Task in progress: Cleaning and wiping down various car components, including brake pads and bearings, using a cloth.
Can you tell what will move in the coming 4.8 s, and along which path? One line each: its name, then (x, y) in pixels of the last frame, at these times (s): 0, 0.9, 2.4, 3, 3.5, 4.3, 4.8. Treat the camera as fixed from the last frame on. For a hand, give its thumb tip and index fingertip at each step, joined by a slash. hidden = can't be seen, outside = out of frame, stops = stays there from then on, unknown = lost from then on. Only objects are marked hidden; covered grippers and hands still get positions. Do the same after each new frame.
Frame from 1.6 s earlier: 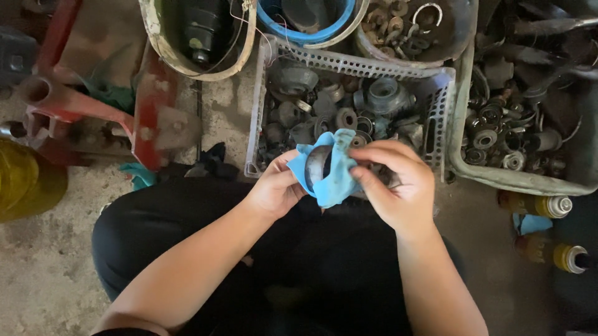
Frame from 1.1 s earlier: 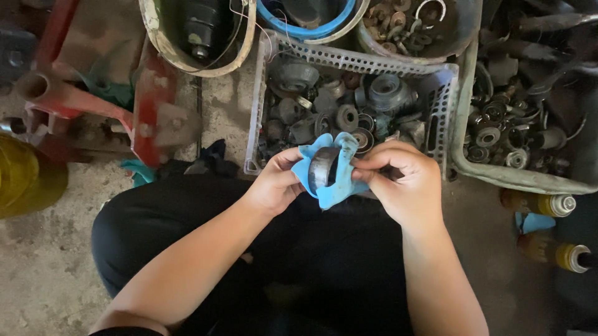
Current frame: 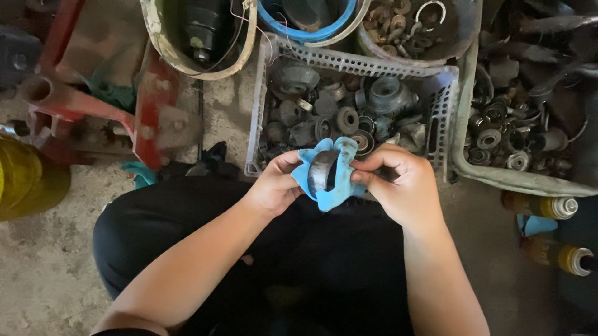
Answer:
blue cleaning cloth: (335, 179) (333, 179) (331, 174) (332, 173) (331, 173) (327, 172) (324, 166)
round metal bearing: (323, 172) (321, 171) (318, 167) (320, 165) (318, 165) (317, 162) (312, 156)
left hand: (309, 173)/(317, 156) (307, 171)/(316, 154) (305, 170)/(312, 153) (307, 170)/(315, 160) (306, 168)/(315, 158) (302, 167)/(312, 160) (298, 159)/(307, 155)
right hand: (352, 176)/(357, 168) (353, 175)/(360, 171) (351, 164)/(362, 164) (352, 163)/(359, 164) (349, 165)/(357, 162) (348, 162)/(356, 151) (343, 157)/(351, 153)

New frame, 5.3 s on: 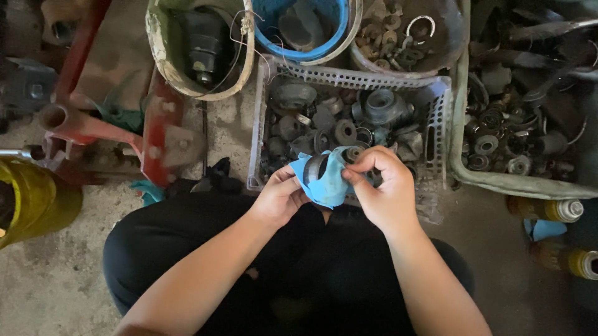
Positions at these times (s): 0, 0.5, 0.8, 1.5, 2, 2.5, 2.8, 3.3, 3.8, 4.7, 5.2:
blue cleaning cloth: (327, 182) (329, 178) (321, 173) (324, 173) (322, 168) (318, 164) (327, 162) (343, 159) (334, 159) (318, 174) (317, 173)
left hand: (304, 174)/(312, 168) (302, 174)/(311, 166) (300, 173)/(308, 164) (305, 181)/(307, 163) (301, 175)/(306, 159) (295, 170)/(300, 161) (297, 169)/(299, 162) (301, 174)/(307, 163) stops
right hand: (345, 172)/(357, 173) (353, 172)/(360, 166) (340, 186)/(346, 171) (341, 184)/(347, 176) (344, 177)/(350, 164) (327, 188)/(332, 180) (356, 175)/(356, 171) (390, 151)/(381, 151) (350, 181)/(351, 172) (337, 182)/(341, 170) (338, 189)/(340, 173)

